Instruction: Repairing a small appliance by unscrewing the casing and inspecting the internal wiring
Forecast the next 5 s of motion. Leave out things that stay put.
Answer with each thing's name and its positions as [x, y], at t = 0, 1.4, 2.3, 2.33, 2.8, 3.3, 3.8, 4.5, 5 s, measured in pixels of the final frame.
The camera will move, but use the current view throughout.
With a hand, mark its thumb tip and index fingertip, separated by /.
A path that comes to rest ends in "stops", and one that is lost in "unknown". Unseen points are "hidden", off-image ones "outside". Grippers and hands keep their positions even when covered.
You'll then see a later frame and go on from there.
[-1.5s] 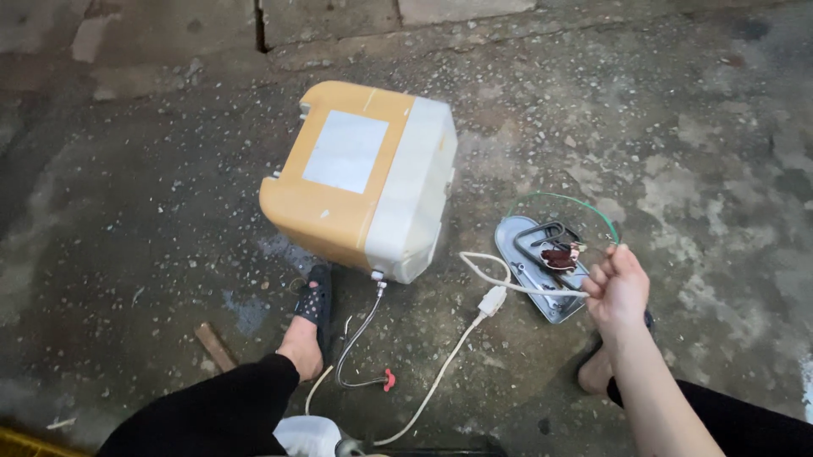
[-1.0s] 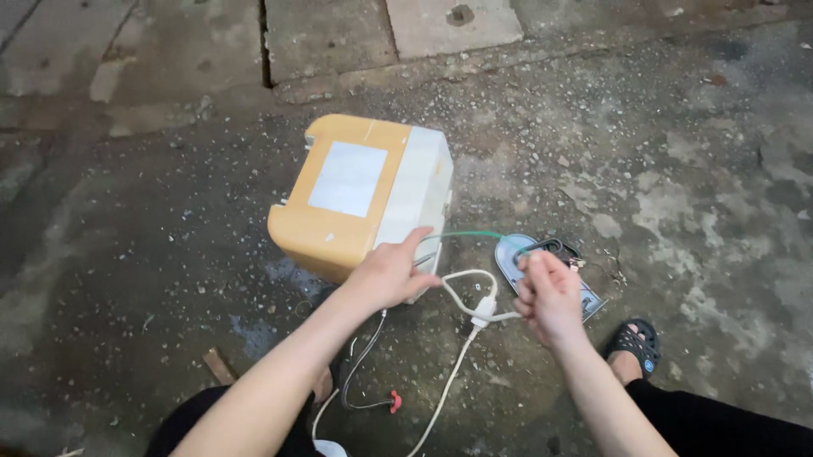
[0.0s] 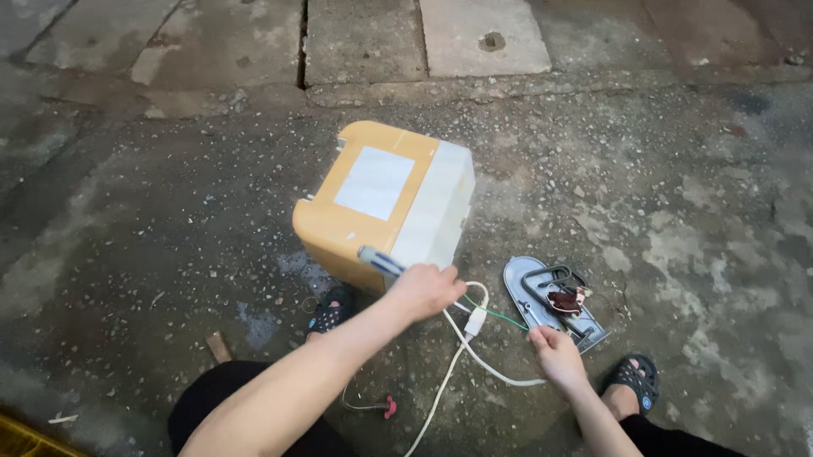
grey and blue screwdriver: [387, 264] [395, 284] [392, 283] [392, 284] [395, 284] [384, 269] [371, 273] [330, 238] [303, 214]
green wire: [503, 317] [501, 332] [499, 329] [500, 328] [501, 328] [491, 321] [494, 311] [483, 305] [483, 305]
left hand: [448, 294]/[449, 289] [454, 314]/[451, 317] [451, 302]/[446, 306] [451, 303]/[447, 306] [452, 300]/[447, 306] [440, 288]/[439, 288] [428, 291]/[431, 288] [371, 206]/[346, 181] [336, 241]/[294, 222]
right hand: [533, 331]/[528, 347] [539, 343]/[534, 347] [535, 342]/[529, 350] [536, 343]/[530, 350] [537, 344]/[532, 350] [524, 334]/[518, 340] [539, 322]/[531, 329] stops

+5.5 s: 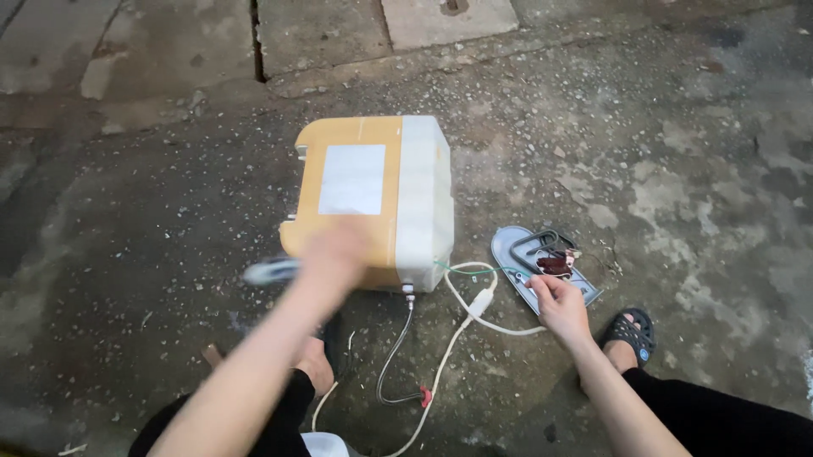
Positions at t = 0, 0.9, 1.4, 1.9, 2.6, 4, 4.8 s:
grey and blue screwdriver: [277, 270] [388, 242] [364, 259] [350, 278] [341, 230] [351, 222] [350, 224]
green wire: [480, 272] [501, 274] [494, 285] [470, 289] [414, 289] [405, 280] [414, 320]
left hand: [370, 247]/[355, 239] [450, 269]/[447, 270] [430, 275]/[429, 272] [405, 279]/[411, 279] [365, 254]/[344, 217] stops
right hand: [535, 278]/[527, 284] [551, 263]/[547, 264] [533, 286]/[531, 282] [503, 300]/[502, 308] [432, 302]/[426, 315] [409, 280]/[405, 283] [426, 281]/[412, 294]

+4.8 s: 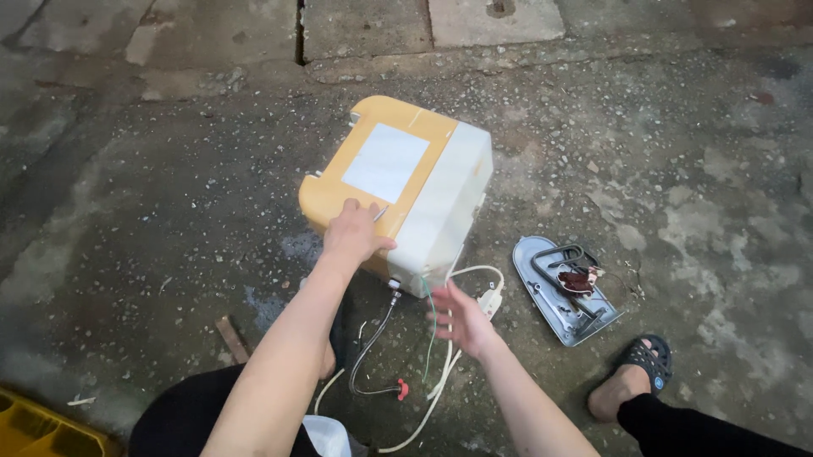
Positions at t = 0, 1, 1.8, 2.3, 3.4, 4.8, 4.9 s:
green wire: [432, 317] [441, 280] [438, 286] [436, 284] [438, 306] [505, 137] [506, 135]
left hand: [390, 246]/[374, 208] [393, 246]/[374, 206] [392, 246]/[374, 207] [392, 246]/[374, 206] [395, 243]/[375, 212] [483, 268]/[484, 261] [486, 258]/[478, 238]
right hand: [449, 279]/[432, 291] [435, 268]/[435, 268] [445, 277]/[433, 281] [443, 279]/[435, 279] [431, 315]/[409, 324] [504, 153]/[502, 157] [506, 147]/[501, 152]

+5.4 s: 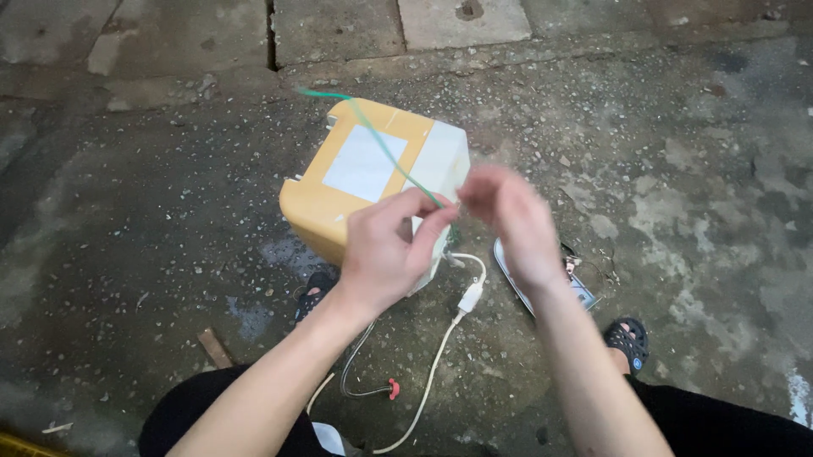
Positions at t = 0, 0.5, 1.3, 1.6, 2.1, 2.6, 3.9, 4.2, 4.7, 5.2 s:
orange and white appliance: [373, 180] [373, 180] [373, 180] [373, 180] [373, 180] [373, 180] [383, 185] [386, 184] [384, 196] [385, 193]
grey and blue screwdriver: [409, 235] [375, 257] [421, 370] [419, 388] [416, 367] [412, 356] [288, 197] [302, 205] [316, 219] [316, 219]
green wire: [394, 163] [326, 124] [472, 306] [475, 328] [475, 314] [472, 314] [466, 271] [458, 278] [453, 283] [449, 276]
left hand: [452, 208]/[451, 214] [393, 154]/[390, 172] [451, 292]/[459, 305] [462, 316]/[462, 335] [465, 304]/[460, 320] [448, 285]/[450, 304] [322, 227]/[274, 186] [330, 246]/[286, 180] [350, 255]/[293, 205] [349, 255]/[294, 204]
right hand: [505, 184]/[471, 178] [435, 289]/[433, 267] [501, 350]/[508, 359] [514, 361]/[522, 370] [517, 361]/[524, 372] [504, 352]/[513, 363] [508, 291]/[500, 272] [492, 278]/[492, 282] [459, 290]/[457, 292] [462, 280]/[457, 285]

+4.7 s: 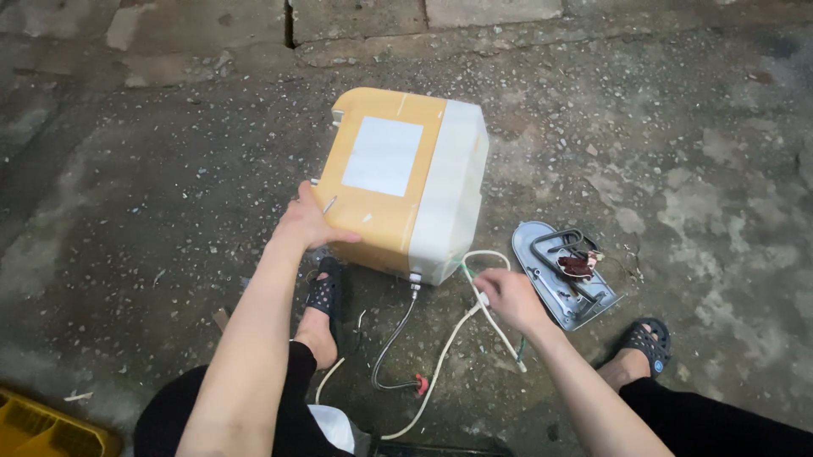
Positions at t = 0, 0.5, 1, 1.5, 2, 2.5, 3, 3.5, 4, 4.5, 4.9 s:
green wire: [469, 275] [465, 268] [463, 272] [461, 268] [462, 260] [461, 263] [459, 258] [456, 263] [456, 260] [459, 262] [477, 329]
right hand: [475, 283]/[473, 285] [479, 273]/[473, 278] [479, 275]/[469, 273] [489, 277]/[472, 273] [490, 269]/[472, 261] [461, 268]/[460, 270] [472, 261]/[469, 266] [463, 266]/[453, 260] [459, 263]/[456, 263] [460, 266]/[459, 268] [462, 259]/[453, 265]

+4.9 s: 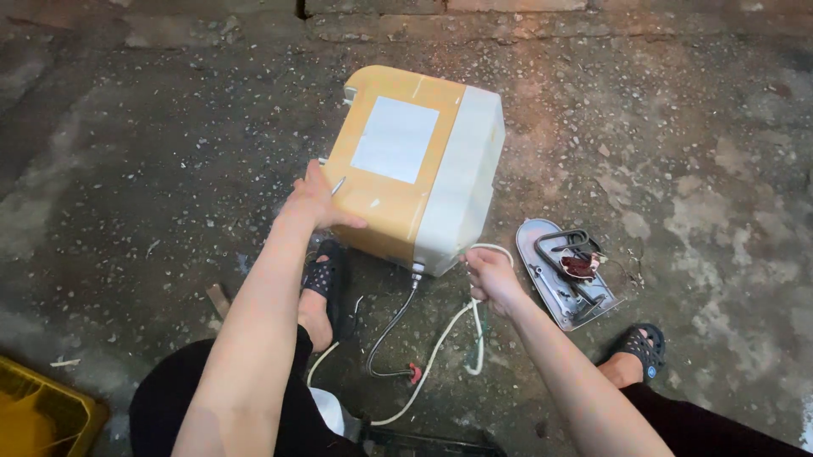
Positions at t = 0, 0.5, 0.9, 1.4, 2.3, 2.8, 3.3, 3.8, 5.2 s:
grey and blue screwdriver: [337, 187] [338, 187] [338, 186] [336, 189] [337, 186] [442, 273] [457, 350] [461, 342] [290, 249]
green wire: [478, 325] [479, 329] [485, 332] [484, 324] [465, 316] [473, 313] [461, 257] [477, 263] [457, 258]
white power cord: [476, 298] [476, 299] [479, 299] [477, 299] [471, 302] [471, 304] [487, 336] [498, 304] [478, 294]
left hand: [364, 230]/[312, 168] [365, 231]/[311, 167] [367, 230]/[313, 170] [367, 229]/[312, 165] [366, 231]/[313, 165] [450, 299]/[432, 301] [496, 290]/[495, 288] [510, 280]/[508, 293] [378, 190]/[336, 161]
right hand: [468, 253]/[458, 258] [464, 256]/[458, 261] [463, 262]/[462, 263] [465, 256]/[459, 259] [458, 264]/[459, 253] [457, 264]/[475, 250] [451, 265]/[459, 254] [510, 288]/[504, 305] [446, 263]/[459, 267]

